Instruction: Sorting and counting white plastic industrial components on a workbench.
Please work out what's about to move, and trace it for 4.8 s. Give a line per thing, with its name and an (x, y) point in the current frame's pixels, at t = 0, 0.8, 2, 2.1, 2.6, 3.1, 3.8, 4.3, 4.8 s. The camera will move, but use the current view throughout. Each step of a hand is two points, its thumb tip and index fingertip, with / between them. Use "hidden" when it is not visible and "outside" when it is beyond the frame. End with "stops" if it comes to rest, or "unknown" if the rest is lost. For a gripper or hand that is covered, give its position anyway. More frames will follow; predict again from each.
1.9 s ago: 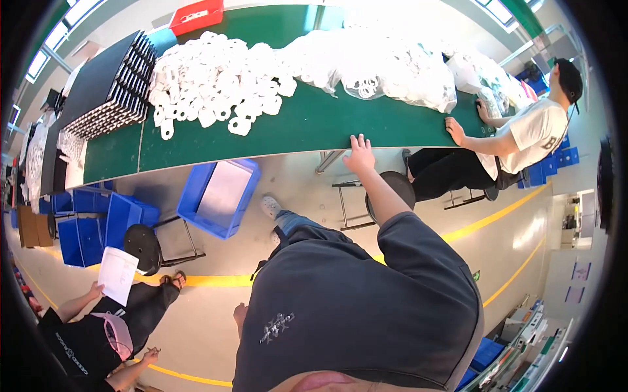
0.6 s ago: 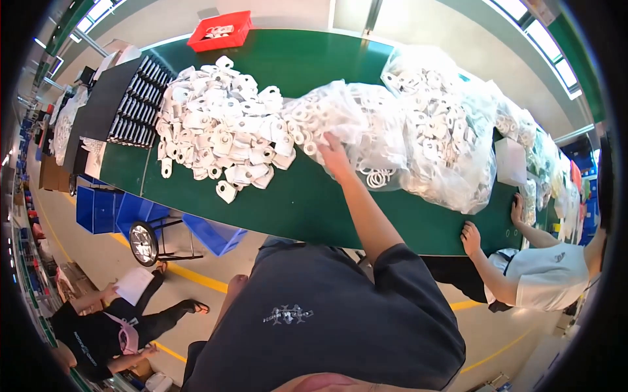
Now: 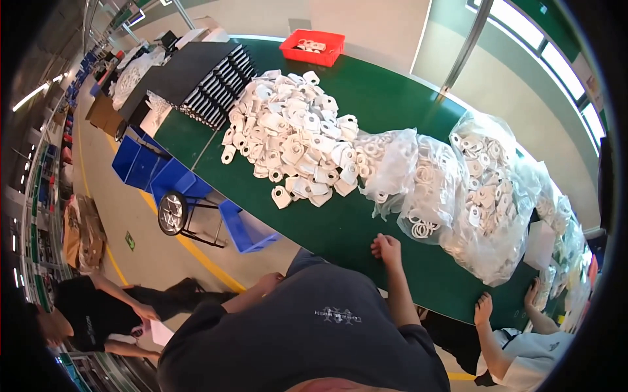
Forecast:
left hand: (282, 279)/(281, 279) (283, 274)/(279, 274) (281, 285)/(279, 285) (280, 279)/(277, 280) (274, 279)/(271, 281) (276, 275)/(273, 279) (279, 270)/(276, 275) (183, 170)/(185, 161) (159, 186)/(166, 179)

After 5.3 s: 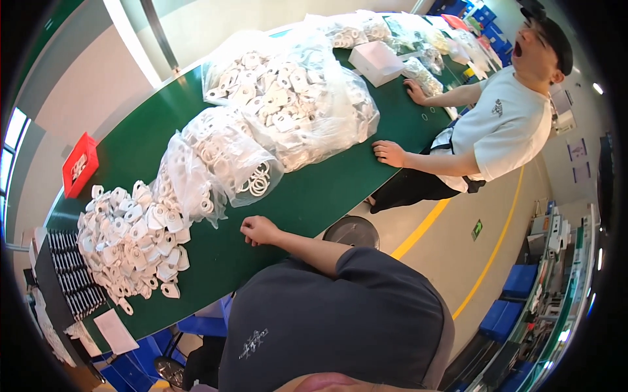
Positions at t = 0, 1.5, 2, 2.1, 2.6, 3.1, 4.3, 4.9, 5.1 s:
white plastic component with round hole: hidden hidden hidden hidden hidden hidden (191, 252) (184, 251) (180, 260)
left hand: (179, 353)/(175, 352) (258, 315)/(259, 317) (286, 322)/(289, 321) (293, 324)/(296, 323) (309, 336)/(313, 334) (312, 348)/(317, 346) (314, 368)/(320, 365) (212, 306)/(205, 301) (197, 294)/(180, 285)
right hand: (242, 228)/(242, 232) (247, 222)/(249, 227) (284, 225)/(289, 230) (319, 214)/(323, 219) (386, 146)/(378, 147) (385, 148)/(376, 150) (339, 251)/(342, 247) (188, 279)/(173, 271) (188, 271)/(172, 267)

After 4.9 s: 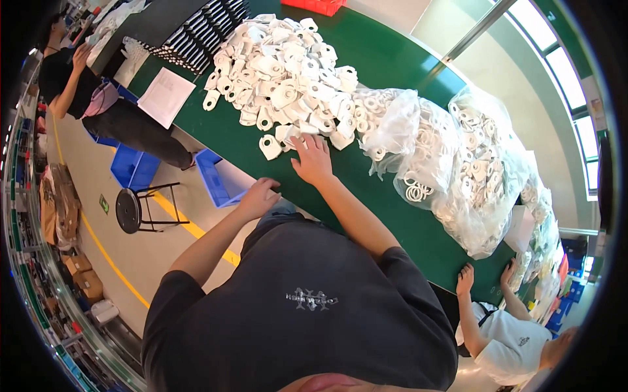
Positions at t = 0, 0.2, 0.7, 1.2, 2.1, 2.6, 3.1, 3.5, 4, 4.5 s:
white plastic component with round hole: (305, 141) (291, 139) (302, 152) (302, 161) (303, 157) stops
left hand: (277, 197)/(277, 186) (281, 176)/(280, 155) (288, 167)/(292, 150) (285, 173)/(289, 158) (285, 170)/(288, 153) stops
right hand: (296, 162)/(295, 143) (300, 158)/(297, 140) (319, 161)/(326, 143) (325, 176)/(333, 163) stops

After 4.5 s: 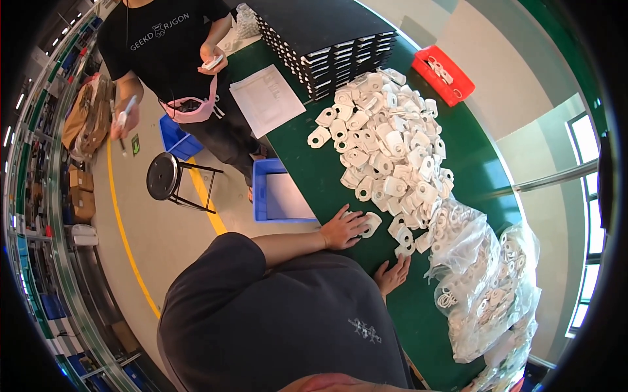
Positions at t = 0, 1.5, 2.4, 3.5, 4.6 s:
white plastic component with round hole: (355, 220) (368, 210) (371, 225) (365, 224) (356, 222)
left hand: (357, 240)/(369, 227) (354, 230)/(357, 184) (358, 227)/(365, 218) (356, 240)/(366, 209) (356, 222)/(366, 220)
right hand: (388, 262)/(402, 255) (371, 220)/(366, 215) (388, 233)/(394, 217) (375, 230)/(377, 223) (362, 228)/(366, 227)

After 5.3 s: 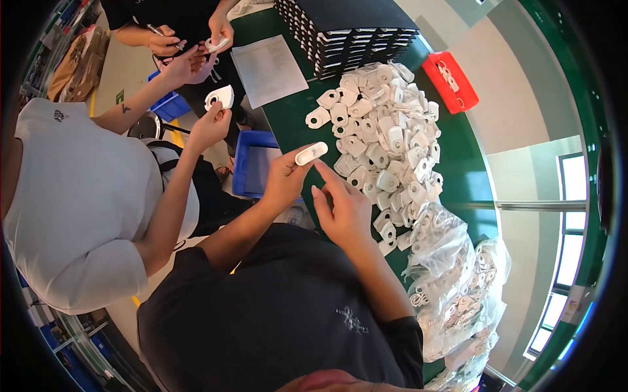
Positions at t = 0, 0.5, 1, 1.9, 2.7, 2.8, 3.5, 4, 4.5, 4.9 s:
white plastic component with round hole: (311, 154) (316, 160) (323, 169) (335, 177) (334, 180) (335, 180) (282, 108) (302, 104) (346, 187) (325, 162)
left hand: (313, 159)/(319, 147) (317, 165)/(323, 152) (325, 174)/(332, 161) (336, 182)/(343, 171) (336, 185)/(344, 174) (336, 185)/(343, 174) (283, 113)/(282, 96) (303, 109)/(306, 98) (344, 196)/(351, 187) (324, 168)/(331, 160)
right hand: (317, 191)/(322, 161) (310, 195)/(322, 162) (324, 217)/(326, 203) (326, 230)/(327, 223) (327, 228)/(327, 221) (327, 228)/(327, 221) (329, 226)/(329, 218) (332, 227)/(332, 218) (321, 271)/(307, 262) outside

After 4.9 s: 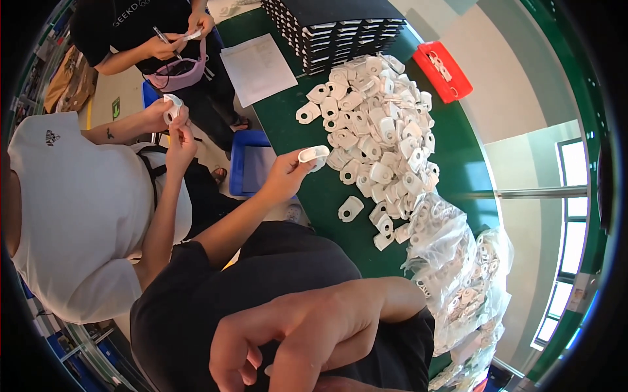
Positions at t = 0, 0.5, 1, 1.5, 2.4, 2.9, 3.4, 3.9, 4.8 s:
white plastic component with round hole: (314, 156) (319, 157) (314, 163) (328, 174) (317, 163) (307, 152) (293, 144) (310, 200) (319, 194)
left hand: (314, 162)/(321, 153) (319, 163)/(325, 153) (313, 168)/(320, 162) (327, 178)/(335, 172) (317, 161)/(325, 156) (306, 157)/(312, 148) (294, 146)/(297, 138) (308, 190)/(312, 190) (314, 178)/(325, 184)
right hand: (302, 390)/outside (308, 373)/outside (340, 220)/(344, 237) (340, 233)/(338, 248) (340, 232)/(336, 245) stops

